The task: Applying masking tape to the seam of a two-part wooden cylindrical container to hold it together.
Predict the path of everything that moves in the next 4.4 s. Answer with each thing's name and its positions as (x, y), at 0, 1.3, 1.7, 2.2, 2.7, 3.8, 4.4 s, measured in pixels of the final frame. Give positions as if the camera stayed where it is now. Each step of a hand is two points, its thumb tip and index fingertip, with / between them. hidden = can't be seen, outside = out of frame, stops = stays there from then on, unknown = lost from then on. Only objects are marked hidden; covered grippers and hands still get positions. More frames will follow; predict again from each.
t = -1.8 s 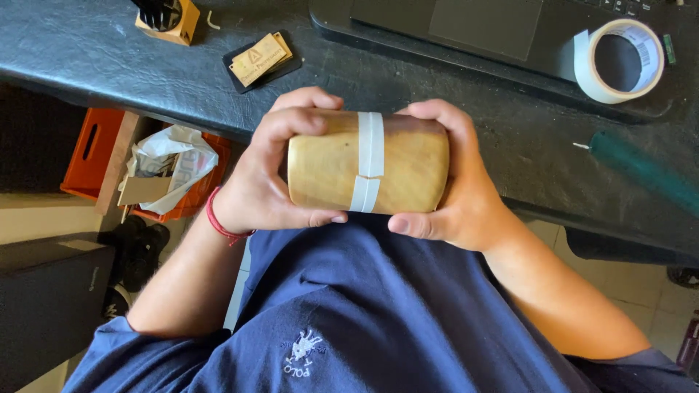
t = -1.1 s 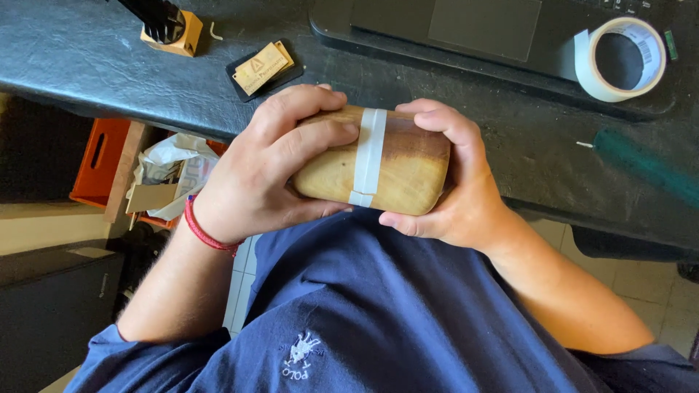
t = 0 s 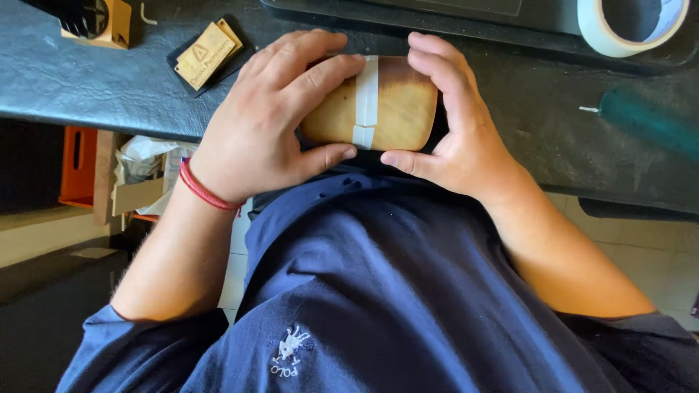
two-part wooden cylindrical container: (367, 103) (383, 98) (390, 100) (387, 99) (386, 97) (390, 96) (375, 95)
long strip of white masking tape: (367, 100) (387, 64) (396, 63) (394, 63) (391, 63) (393, 70) (376, 83)
left hand: (362, 153)/(360, 62) (367, 89)/(361, 115) (386, 84)/(369, 112) (376, 72)/(375, 110) (365, 80)/(366, 113) (392, 105)/(365, 109) (345, 75)/(342, 66)

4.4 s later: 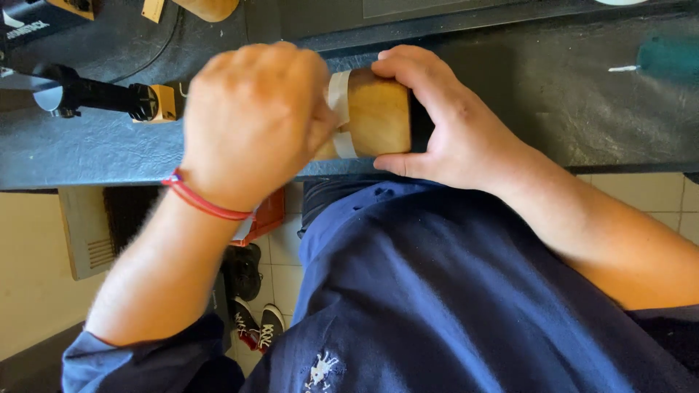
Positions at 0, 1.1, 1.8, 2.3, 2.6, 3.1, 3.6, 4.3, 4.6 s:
two-part wooden cylindrical container: (347, 114) (343, 125) (340, 143) (341, 149) (348, 150) (351, 148) (346, 144) (345, 126) (334, 106)
long strip of white masking tape: (341, 104) (331, 118) (321, 130) (323, 143) (308, 108) (324, 100) (311, 69) (292, 51) (319, 42)
left hand: (312, 104)/(302, 99) (349, 157)/(324, 117) (314, 154)/(306, 149) (330, 161)/(315, 159) (308, 108)/(293, 106) (325, 126)/(321, 121) (308, 72)/(308, 75) (288, 51)/(301, 55) (294, 28)/(317, 52)
right hand: (377, 166)/(379, 70) (382, 173)/(372, 97) (350, 193)/(371, 103) (354, 197)/(371, 111) (352, 197)/(370, 110) (356, 198)/(372, 112) (354, 197)/(370, 111) (354, 173)/(368, 87) (353, 154)/(371, 34)

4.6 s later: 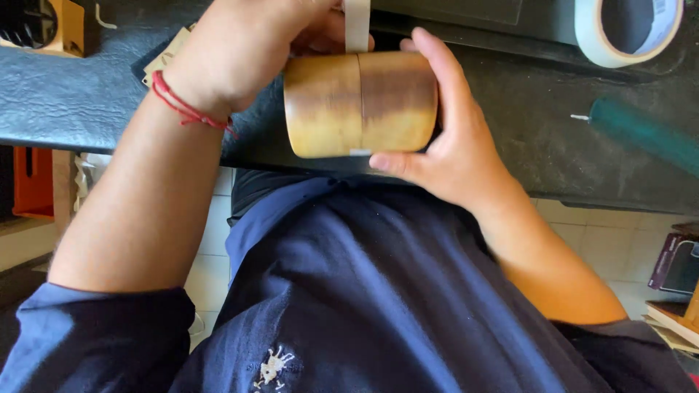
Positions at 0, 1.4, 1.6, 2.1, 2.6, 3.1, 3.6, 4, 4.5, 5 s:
two-part wooden cylindrical container: (360, 104) (381, 144) (380, 154) (378, 149) (373, 128) (373, 119) stops
long strip of white masking tape: (357, 24) (361, 134) (361, 179) (344, 126) (129, 108) (275, 174) (242, 172) (238, 196) (247, 209) (394, 268)
left hand: outside/(347, 34) (370, 154)/(378, 138) (363, 201)/(377, 185) (367, 140)/(374, 127) (155, 102)/(204, 50) (262, 191)/(294, 117) (238, 176)/(279, 87) (248, 199)/(275, 96) (245, 225)/(254, 115) (400, 292)/(413, 234)
right hand: (372, 161)/(422, 35) (367, 170)/(404, 151) (371, 209)/(411, 165) (353, 189)/(413, 126) (381, 179)/(419, 73) (382, 175)/(420, 66) (387, 182)/(423, 62) (395, 182)/(437, 69) (402, 180)/(451, 70) (395, 256)/(411, 244)

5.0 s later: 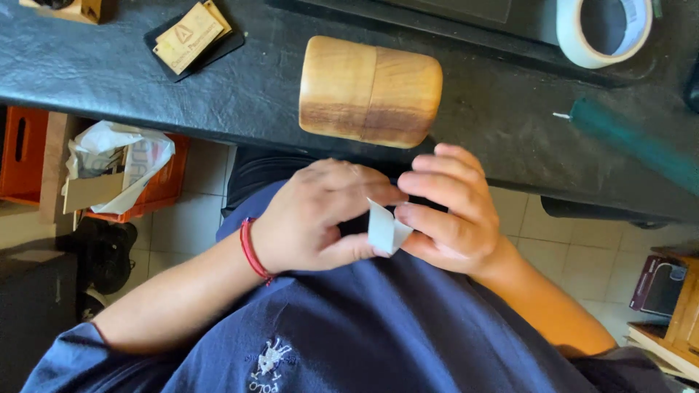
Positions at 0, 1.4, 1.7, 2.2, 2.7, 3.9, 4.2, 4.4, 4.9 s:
two-part wooden cylindrical container: (370, 92) (370, 92) (370, 92) (369, 109) (404, 147) (428, 147) (414, 145) (432, 142) (466, 201)
long strip of white masking tape: (384, 229) (586, 211) (585, 207) (595, 207) (602, 205) stops
left hand: (389, 249)/(404, 199) (325, 156)/(324, 138) (324, 124)/(324, 93) (359, 160)/(357, 64) (364, 210)/(366, 109) (435, 247)/(336, 26) (429, 225)/(340, 34) (448, 231)/(357, 25) (430, 308)/(454, 157)
right hand: (386, 227)/(401, 211) (621, 202)/(637, 149) (602, 198)/(613, 147) (614, 173)/(658, 128) (447, 216)/(473, 101) (497, 268)/(470, 101) (429, 252)/(497, 139) (425, 236)/(515, 124) (408, 251)/(414, 158)

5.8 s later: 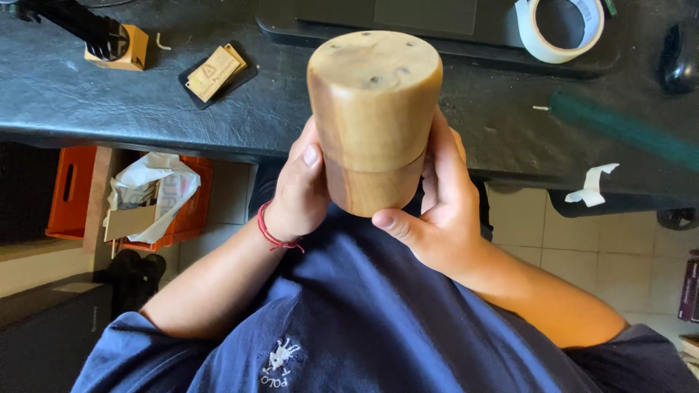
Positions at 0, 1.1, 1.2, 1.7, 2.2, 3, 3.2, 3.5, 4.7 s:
two-part wooden cylindrical container: (374, 127) (363, 146) (374, 136) (435, 90) (383, 130) (179, 92) (188, 105) (206, 111) (242, 87)
left hand: (315, 148)/(348, 107) (348, 196)/(373, 123) (339, 190)/(368, 123) (377, 176)/(346, 62) (342, 172)/(369, 43) (218, 179)/(192, 7) (195, 200)/(201, 70) (189, 131)/(253, 53) (214, 181)/outside
right hand: (382, 215)/(428, 105) (415, 253)/(435, 147) (435, 230)/(445, 146) (470, 191)/(463, 66) (476, 205)/(401, 73) (312, 84)/(194, 4) (315, 79)/(209, 84) (313, 82)/(233, 93) (357, 64)/(250, 79)

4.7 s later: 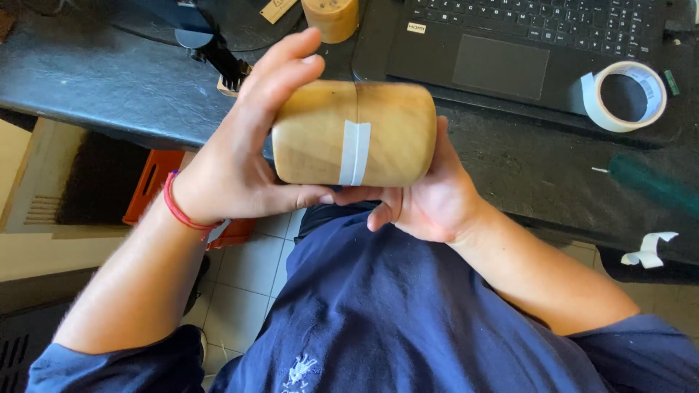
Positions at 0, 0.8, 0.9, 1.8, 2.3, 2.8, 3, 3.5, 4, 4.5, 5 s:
two-part wooden cylindrical container: (355, 133) (386, 136) (387, 134) (424, 133) (439, 150) (447, 141) (445, 148) (443, 154) (396, 139) (388, 152) (388, 154)
left hand: (329, 201)/(318, 63) (355, 185)/(369, 155) (356, 180)/(373, 146) (414, 176)/(382, 109) (421, 201)/(397, 123) (420, 215)/(412, 139) (418, 221)/(413, 149) (409, 221)/(403, 152) (361, 151)/(380, 122) (341, 139)/(404, 138) (335, 142)/(409, 141)
right hand: (442, 124)/(349, 123) (424, 216)/(433, 115) (416, 219)/(444, 104) (464, 136)/(407, 124) (494, 135)/(412, 127) (489, 133)/(411, 131) (481, 133)/(402, 141) (492, 139)/(409, 137) (437, 157)/(437, 112) (436, 170)/(437, 134) (438, 177)/(438, 147)

